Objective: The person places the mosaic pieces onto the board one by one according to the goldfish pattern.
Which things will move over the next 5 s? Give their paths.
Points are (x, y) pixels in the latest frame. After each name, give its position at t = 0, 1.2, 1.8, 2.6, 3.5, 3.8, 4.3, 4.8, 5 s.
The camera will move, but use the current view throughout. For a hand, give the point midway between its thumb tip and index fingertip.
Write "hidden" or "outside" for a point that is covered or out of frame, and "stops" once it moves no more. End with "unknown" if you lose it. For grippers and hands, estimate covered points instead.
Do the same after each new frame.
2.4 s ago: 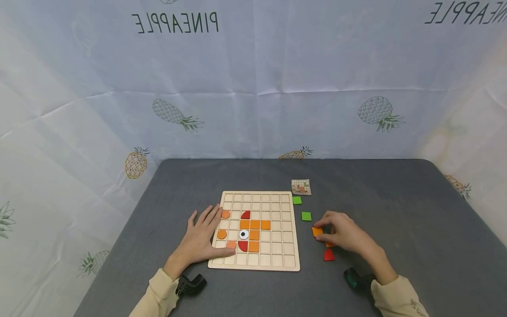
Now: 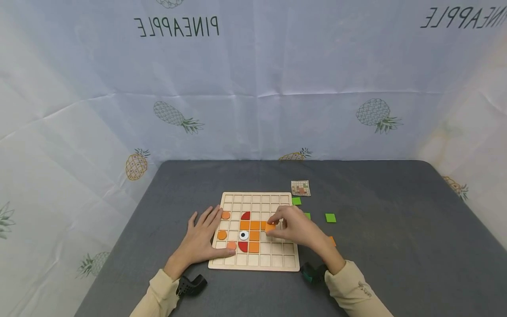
right hand: (266, 233) (263, 241) (262, 241) (262, 242) (266, 238) (278, 238) (300, 241) (318, 238) (323, 238)

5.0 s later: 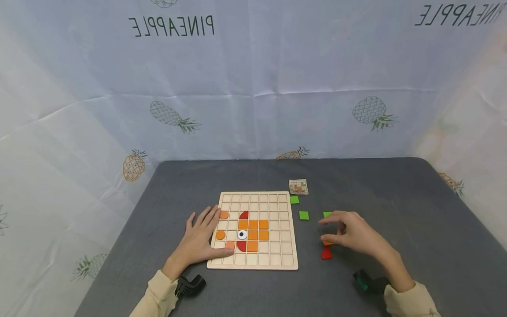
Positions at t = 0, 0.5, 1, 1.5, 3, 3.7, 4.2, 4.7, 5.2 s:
orange square tile: (327, 242) (327, 239) (324, 233) (324, 233) (291, 223) (273, 227) (268, 233) (265, 243) (265, 245)
right hand: (321, 237) (326, 245) (323, 240) (321, 240) (287, 227) (269, 232) (264, 239) (261, 248) (261, 252)

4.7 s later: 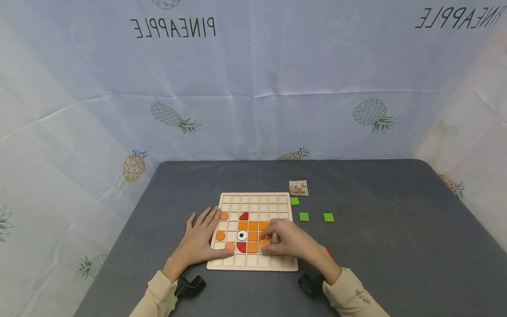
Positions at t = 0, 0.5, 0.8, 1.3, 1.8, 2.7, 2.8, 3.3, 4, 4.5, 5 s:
red quarter-circle tile: (329, 252) (329, 252) (329, 252) (329, 252) (329, 252) (329, 252) (329, 252) (329, 252) (329, 252) (325, 254) (320, 246)
right hand: (261, 249) (261, 253) (261, 253) (261, 253) (260, 253) (261, 252) (262, 251) (290, 238) (320, 250) (322, 259) (315, 253)

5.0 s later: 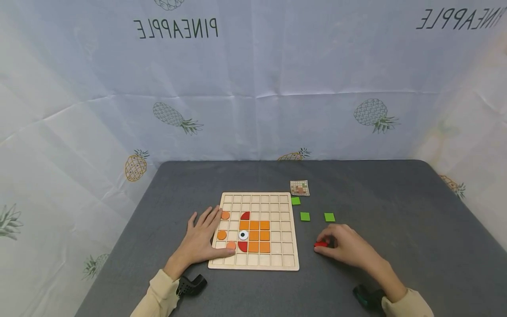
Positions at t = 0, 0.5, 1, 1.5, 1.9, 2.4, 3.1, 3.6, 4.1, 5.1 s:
red quarter-circle tile: (321, 245) (315, 242) (314, 244) (313, 245) (310, 238) (301, 230) (283, 230) (278, 241) (276, 248) (276, 247)
right hand: (316, 252) (311, 247) (313, 249) (309, 250) (307, 245) (298, 235) (280, 235) (275, 246) (274, 252) (272, 252)

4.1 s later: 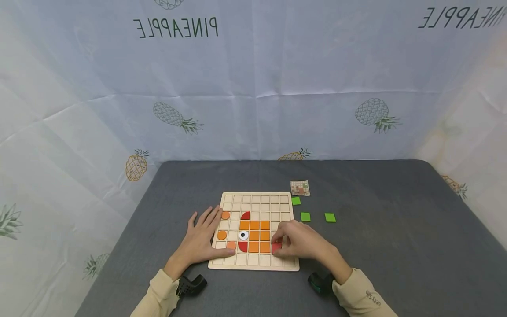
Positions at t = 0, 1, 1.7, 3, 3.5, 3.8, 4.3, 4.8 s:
green square tile: (306, 217) (306, 217) (306, 217) (306, 217) (304, 218) (303, 216) (288, 210) (276, 214)
right hand: (274, 253) (272, 252) (272, 248) (304, 220) (301, 222) (300, 221) (285, 214) (272, 217)

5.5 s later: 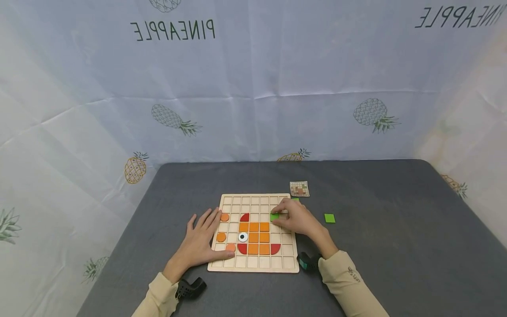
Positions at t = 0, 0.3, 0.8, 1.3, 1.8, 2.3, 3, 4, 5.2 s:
green square tile: (296, 199) (296, 199) (296, 199) (296, 203) (296, 205) (297, 206) (290, 208) (285, 216) (285, 217)
right hand: (271, 220) (273, 219) (285, 207) (292, 204) (293, 207) (294, 208) (287, 212) (282, 218) (303, 213)

